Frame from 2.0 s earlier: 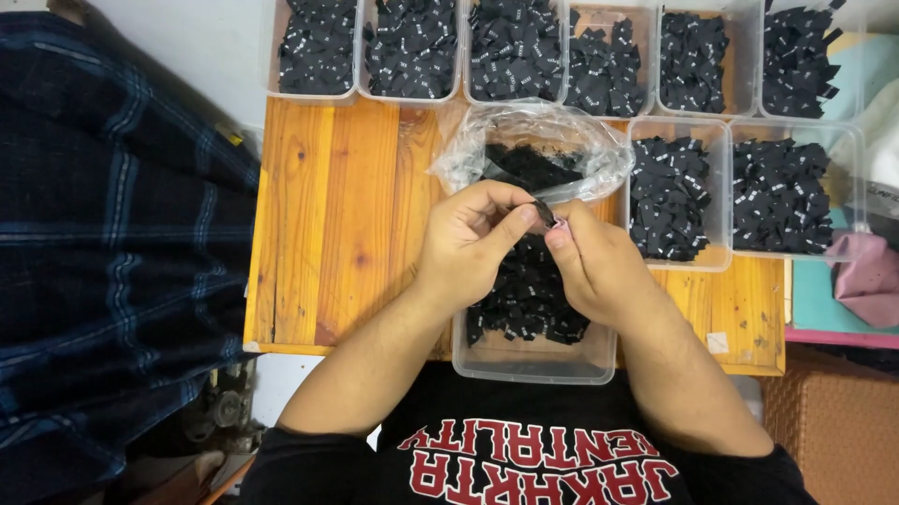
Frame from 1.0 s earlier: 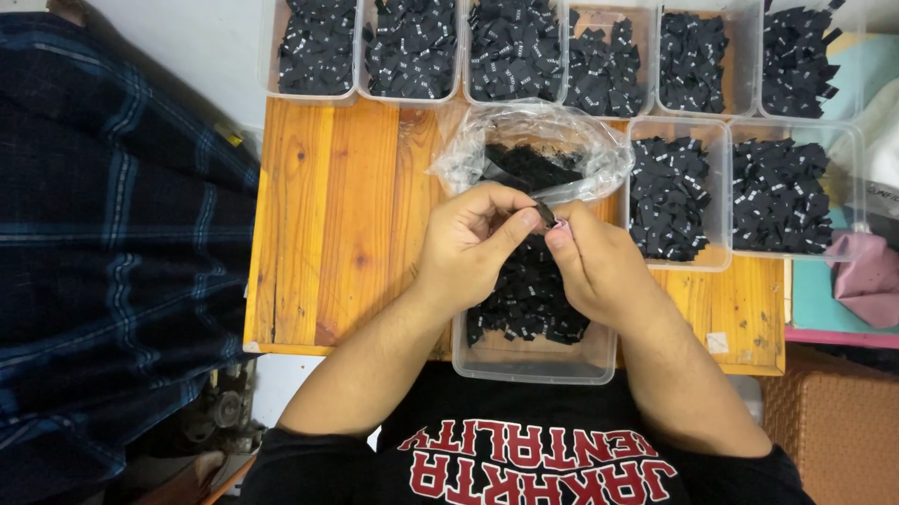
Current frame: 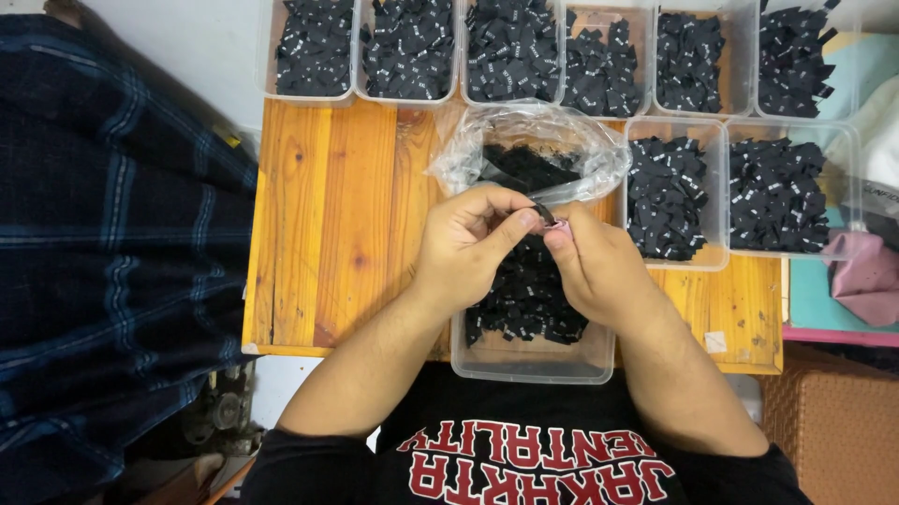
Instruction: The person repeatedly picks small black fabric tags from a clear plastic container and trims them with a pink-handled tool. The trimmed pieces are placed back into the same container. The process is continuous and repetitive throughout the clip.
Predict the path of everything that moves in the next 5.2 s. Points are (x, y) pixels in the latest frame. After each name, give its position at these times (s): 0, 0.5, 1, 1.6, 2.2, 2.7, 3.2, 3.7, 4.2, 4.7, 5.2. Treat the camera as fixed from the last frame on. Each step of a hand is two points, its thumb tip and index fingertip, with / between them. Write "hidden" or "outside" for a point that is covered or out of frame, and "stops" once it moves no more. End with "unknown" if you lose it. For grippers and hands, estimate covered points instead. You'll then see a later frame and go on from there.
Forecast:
pink-handled thread snips: (556, 226) (600, 219) (611, 214) (582, 224) (575, 216) (565, 223) (565, 224) (575, 223) (610, 218) stops
small black fabric tag: (538, 209) (551, 224) (558, 219) hidden hidden hidden hidden hidden hidden hidden hidden
left hand: (535, 210)/(537, 198) (560, 232)/(559, 195) (556, 227)/(558, 207) (501, 69)/(511, 57) (506, 133)/(515, 119) (521, 468)/(565, 447) (561, 438)/(582, 445) outside/(488, 504) (496, 284)/(506, 282) (495, 282)/(506, 278) (495, 275)/(505, 270)
right hand: (552, 227)/(547, 231) (566, 218)/(562, 212) (578, 210)/(573, 210) (567, 236)/(592, 207) (562, 229)/(568, 181) (544, 235)/(562, 168) (546, 232)/(568, 165) (549, 230)/(576, 164) (583, 216)/(607, 171) stops

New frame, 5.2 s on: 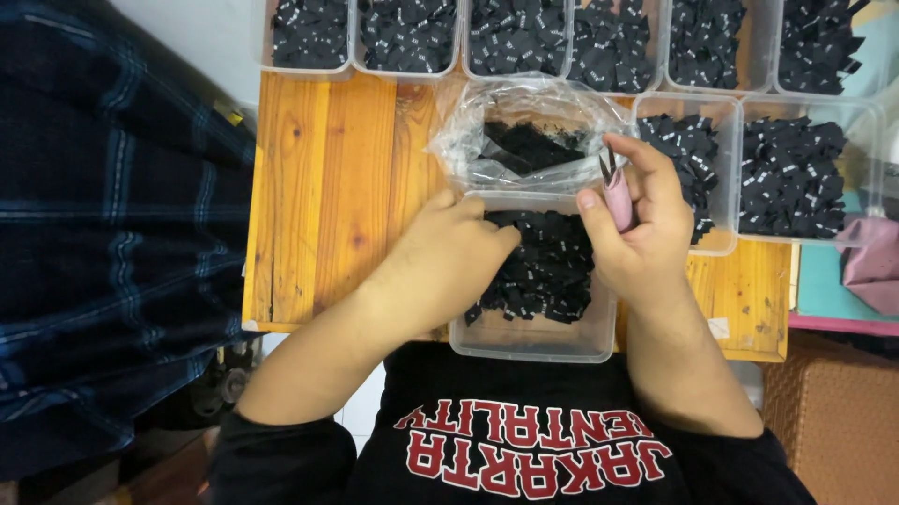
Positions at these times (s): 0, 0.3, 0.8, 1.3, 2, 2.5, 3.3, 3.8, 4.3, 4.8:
pink-handled thread snips: (617, 195) (612, 192) (598, 208) (614, 143) (611, 146) (573, 155) (562, 171) stops
small black fabric tag: hidden hidden (540, 221) (562, 143) (557, 143) (543, 140) (542, 154) stops
left hand: (494, 250)/(505, 245) (499, 262)/(503, 250) (532, 239)/(526, 224) (563, 160)/(566, 127) (554, 145)/(553, 131) (535, 136)/(535, 131) (547, 155)/(541, 157) stops
right hand: (589, 188)/(611, 139) (591, 188)/(604, 140) (561, 221)/(556, 201) (569, 135)/(571, 135) (571, 139)/(570, 135) (573, 153)/(547, 170) (558, 172)/(541, 183) stops

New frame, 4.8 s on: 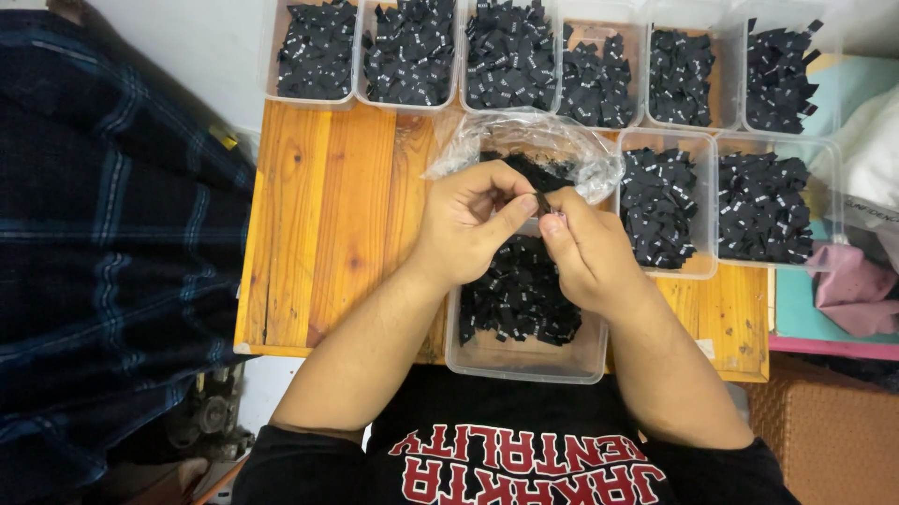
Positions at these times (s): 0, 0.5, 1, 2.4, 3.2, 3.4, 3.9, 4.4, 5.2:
pink-handled thread snips: (552, 213) (550, 212) (583, 202) (609, 201) (606, 202) (610, 200) (585, 200) (554, 213) (550, 227)
small black fabric tag: (539, 198) (540, 199) (549, 193) (559, 206) (558, 205) (559, 208) (544, 193) (531, 195) (526, 211)
left hand: (537, 198)/(535, 200) (537, 198)/(535, 200) (544, 196)/(543, 187) (555, 212)/(555, 205) (555, 211)/(555, 202) (560, 211)/(559, 202) (537, 191)/(543, 188) (528, 190)/(533, 191) (524, 206)/(525, 216)
right hand: (552, 214)/(535, 227) (550, 211)/(534, 225) (573, 204)/(558, 209) (567, 201)/(565, 197) (563, 203)/(563, 199) (572, 198)/(569, 197) (587, 205)/(557, 193) (552, 216)/(531, 223) (542, 226)/(524, 226)

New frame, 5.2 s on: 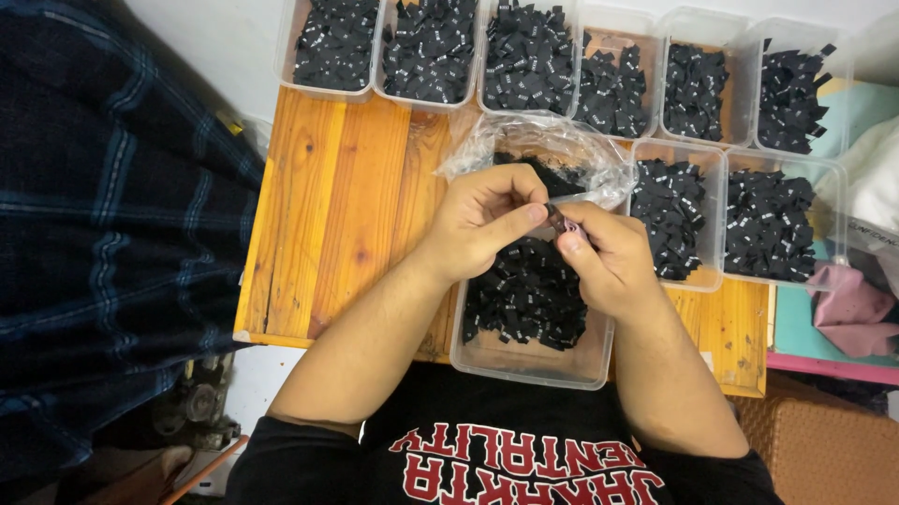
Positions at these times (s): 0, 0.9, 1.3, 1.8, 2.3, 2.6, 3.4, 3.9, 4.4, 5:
left hand: (547, 202)/(547, 212) (544, 203)/(546, 213) (543, 198)/(548, 209) (546, 189)/(549, 182) (554, 192)/(554, 181) (555, 193)/(555, 188) (556, 195)/(556, 190) (554, 193)/(554, 185) (555, 195)/(555, 193) (555, 202)/(553, 202)

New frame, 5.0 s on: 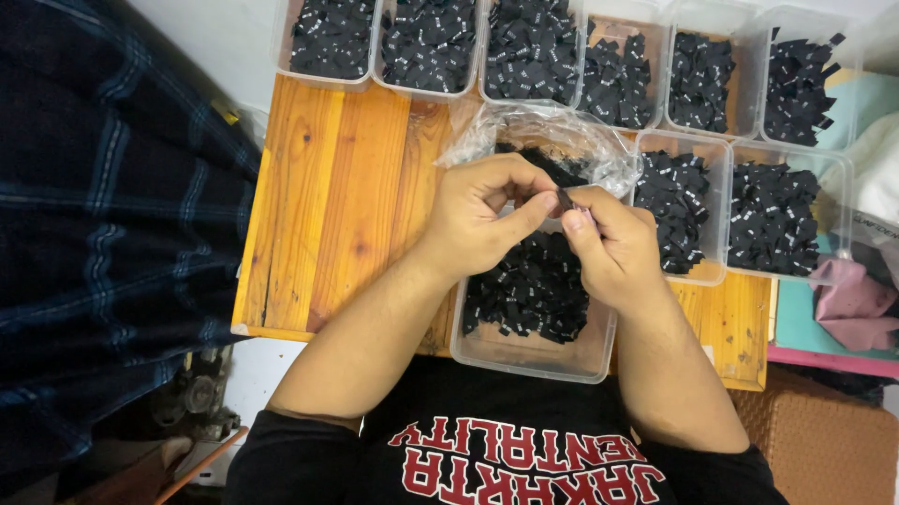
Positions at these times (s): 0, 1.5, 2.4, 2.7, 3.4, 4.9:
pink-handled thread snips: (577, 209) (621, 189) (680, 172) (667, 179) (663, 183) (623, 221)
small black fabric tag: (562, 195) (548, 160) (477, 70) (473, 79) hidden hidden
left hand: (558, 195)/(556, 194) (535, 170)/(548, 147) (477, 86)/(472, 66) (487, 77)/(494, 59) (518, 246)/(516, 256) (559, 213)/(571, 203)
right hand: (571, 206)/(553, 216) (611, 193)/(589, 181) (649, 170)/(647, 170) (639, 178)/(632, 178) (634, 182)/(628, 175) (574, 216)/(576, 210)

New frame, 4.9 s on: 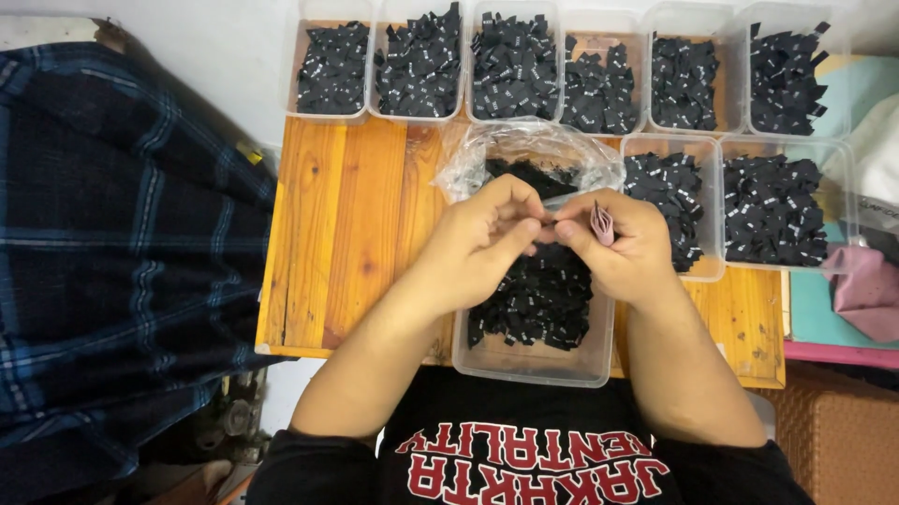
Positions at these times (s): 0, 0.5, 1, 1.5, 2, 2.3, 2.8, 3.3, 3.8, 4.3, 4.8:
pink-handled thread snips: (601, 224) (602, 222) (607, 219) (608, 218) (609, 217) (608, 214) (566, 209) (559, 216) (559, 217) (559, 219) (571, 215)
small black fabric tag: (548, 220) (549, 212) (557, 212) (559, 214) (562, 216) (558, 211) (534, 195) (534, 206) stops
left hand: (534, 221)/(545, 211) (541, 219)/(539, 200) (555, 216)/(552, 197) (552, 218)/(553, 201) (557, 224)/(558, 205) (554, 214)/(553, 199) (526, 193)/(528, 185) (541, 204)/(541, 196) (538, 207)/(541, 202) stops
right hand: (554, 223)/(555, 217) (562, 211)/(557, 205) (564, 213)/(565, 208) (564, 212)/(565, 207) (568, 211)/(569, 213) (569, 209)/(570, 209) (561, 213)/(550, 202) (552, 217)/(549, 215) (552, 217)/(548, 219) (555, 217)/(549, 222) (569, 210)/(557, 223)

